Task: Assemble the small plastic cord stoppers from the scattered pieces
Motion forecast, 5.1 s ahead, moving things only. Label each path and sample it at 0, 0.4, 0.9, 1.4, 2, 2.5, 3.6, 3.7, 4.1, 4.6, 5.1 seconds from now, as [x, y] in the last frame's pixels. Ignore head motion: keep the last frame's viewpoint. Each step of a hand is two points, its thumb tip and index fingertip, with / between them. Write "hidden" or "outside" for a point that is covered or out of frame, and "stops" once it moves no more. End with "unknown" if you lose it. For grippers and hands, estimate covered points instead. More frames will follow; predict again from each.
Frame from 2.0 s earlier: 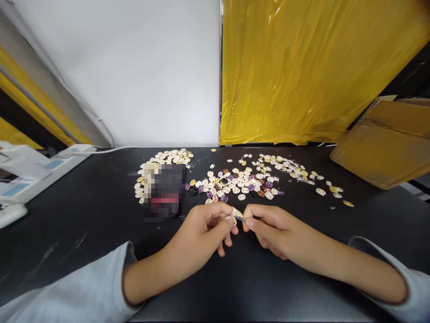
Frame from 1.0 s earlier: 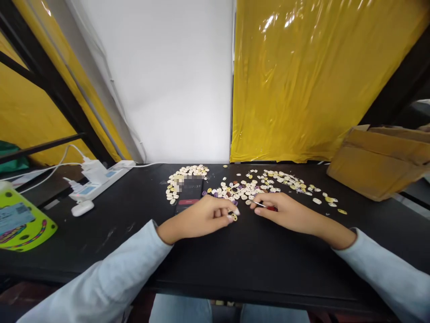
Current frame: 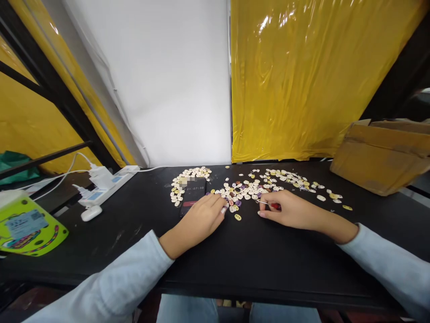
small screwdriver with red and blue handle: [272, 205] [261, 206] [248, 196] [272, 213] [261, 204] [253, 197] [267, 199] [255, 193] [253, 203] [258, 202] [264, 202]
purple oval stopper shell: [225, 206] [245, 195] [241, 196] [242, 196] [245, 200] [247, 200] [247, 203] [244, 198] [245, 199] [249, 202] [247, 204]
left hand: [225, 211]/[229, 210] [242, 192]/[246, 197] [241, 196]/[241, 198] [242, 196]/[242, 199] [246, 199]/[244, 205] [247, 201]/[246, 200] [248, 203]/[246, 200] [247, 199]/[244, 198] [246, 197]/[245, 197] [251, 201]/[247, 202] [247, 204]/[250, 205]
right hand: [260, 212]/[266, 214] [245, 186]/[248, 195] [249, 197]/[251, 207] [252, 196]/[252, 209] [252, 202]/[254, 213] [249, 196]/[254, 208] [250, 198]/[253, 207] [252, 197]/[254, 206] [253, 204]/[257, 211] [252, 205]/[257, 213] [254, 202]/[262, 212]

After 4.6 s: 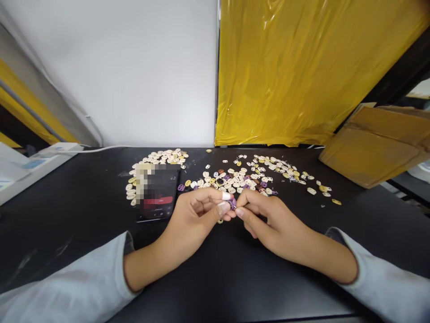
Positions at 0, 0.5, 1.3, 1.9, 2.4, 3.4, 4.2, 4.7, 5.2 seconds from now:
small screwdriver with red and blue handle: [245, 204] [253, 203] [256, 195] [252, 197] [249, 201] hidden [251, 218] [254, 216] [261, 211]
purple oval stopper shell: [232, 204] [230, 205] [226, 214] stops
cream oval stopper shell: hidden hidden hidden hidden [211, 203] [228, 216] [228, 214] [225, 208] [230, 211]
left hand: [237, 207]/[231, 207] [231, 208]/[235, 208] [211, 209]/[219, 208] [211, 208]/[217, 204] [207, 207]/[218, 200] [229, 221]/[227, 212] [232, 220]/[229, 213] [231, 216]/[225, 206] [230, 216]/[228, 208]
right hand: [237, 210]/[243, 220] [240, 204]/[248, 215] [251, 199]/[253, 208] [248, 203]/[250, 212] [242, 204]/[248, 216] [242, 206]/[247, 219] [238, 222]/[245, 233] [232, 213]/[240, 226] [235, 213]/[238, 216]

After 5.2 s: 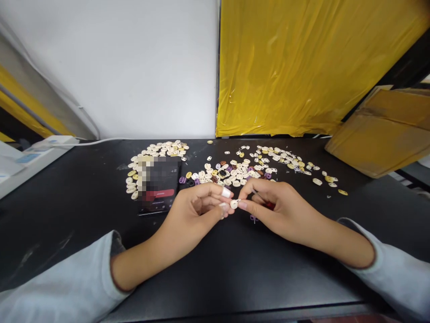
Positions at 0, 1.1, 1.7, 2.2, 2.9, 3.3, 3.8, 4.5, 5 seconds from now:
small screwdriver with red and blue handle: [266, 203] [262, 190] [251, 189] [264, 197] [255, 205] hidden hidden [266, 197] [257, 186]
cream oval stopper shell: [234, 204] [222, 217] stops
purple oval stopper shell: hidden [228, 189] [234, 194] [231, 201] [226, 195] [228, 199] [230, 201] hidden hidden
left hand: [234, 209]/[231, 200] [212, 197]/[224, 196] [218, 202]/[230, 194] [231, 204]/[227, 201] [228, 202]/[228, 198] [231, 202]/[230, 202] [231, 205]/[233, 204] [222, 210]/[236, 203] [224, 213]/[235, 209]
right hand: [238, 205]/[242, 208] [242, 194]/[233, 190] [237, 198]/[236, 196] [236, 200]/[235, 204] [241, 203]/[242, 209] [235, 204]/[237, 211] [234, 203]/[240, 211] [246, 199]/[266, 207] [241, 189]/[243, 190]

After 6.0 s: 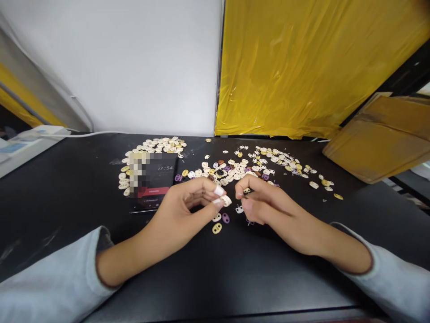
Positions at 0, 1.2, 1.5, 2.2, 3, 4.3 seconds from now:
small screwdriver with red and blue handle: [247, 193] hidden hidden [269, 202] [266, 179] [265, 218]
left hand: [226, 204]/[226, 199] [229, 207]/[231, 201] [226, 204]/[229, 196] [226, 224]/[237, 224] [226, 223]/[235, 227] [229, 207]/[221, 205]
right hand: [237, 202]/[239, 206] [232, 205]/[235, 206] [238, 197]/[242, 200] [252, 216]/[260, 215] [249, 185]/[247, 185] [245, 185]/[244, 199]

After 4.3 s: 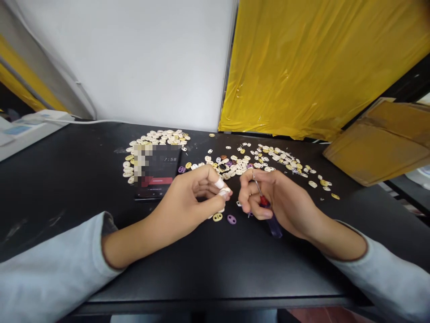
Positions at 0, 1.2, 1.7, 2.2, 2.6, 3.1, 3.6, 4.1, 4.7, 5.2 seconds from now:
small screwdriver with red and blue handle: [267, 208] [262, 199] [261, 200] [262, 204] [261, 202] [262, 199] [264, 198] [263, 204] [262, 203] [261, 200]
left hand: [232, 197]/[224, 195] [226, 197]/[234, 199] [229, 195]/[229, 207] [227, 199]/[231, 207] [231, 200]/[232, 213] [231, 195]/[232, 207] [226, 192]/[230, 205] [228, 198]/[232, 208] [228, 196]/[231, 206] [232, 196]/[233, 210]
right hand: [249, 177]/[247, 190] [245, 199]/[245, 202] [246, 198]/[243, 200] [244, 202]/[242, 206] [236, 199]/[239, 205] [243, 200]/[241, 201] [249, 198]/[241, 199] [249, 204]/[242, 205] [246, 203]/[240, 205] [237, 198]/[238, 195]

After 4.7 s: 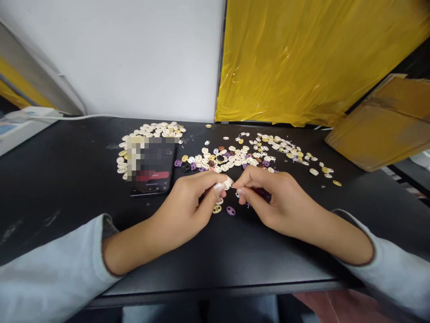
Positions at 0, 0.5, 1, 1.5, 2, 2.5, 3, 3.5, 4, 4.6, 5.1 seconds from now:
small screwdriver with red and blue handle: [261, 193] [259, 190] [262, 186] [258, 190] [260, 190] [260, 189] [266, 176] [259, 168] [269, 167] [269, 169] [264, 170]
cream oval stopper shell: [227, 184] [226, 180] [227, 177] [225, 177] [230, 186] [232, 182] [221, 182] [226, 193] stops
yellow oval stopper shell: hidden hidden hidden hidden hidden hidden hidden [219, 177] [212, 183] [208, 190] hidden
left hand: [225, 188]/[228, 198] [229, 188]/[231, 202] [228, 179]/[234, 180] [230, 182]/[228, 175] [230, 191]/[234, 189] [234, 188]/[238, 185] [220, 186]/[226, 186] [211, 179]/[222, 179] [214, 185]/[216, 187] [199, 179]/[207, 175] [208, 187]/[215, 190]
right hand: [244, 194]/[237, 196] [235, 189]/[235, 186] [236, 184]/[235, 185] [236, 187]/[235, 191] [237, 194]/[241, 202] [239, 189]/[240, 190] [249, 187]/[255, 192] [252, 172]/[254, 179] [253, 167]/[253, 174] [256, 176]/[254, 177] [248, 176]/[252, 177]

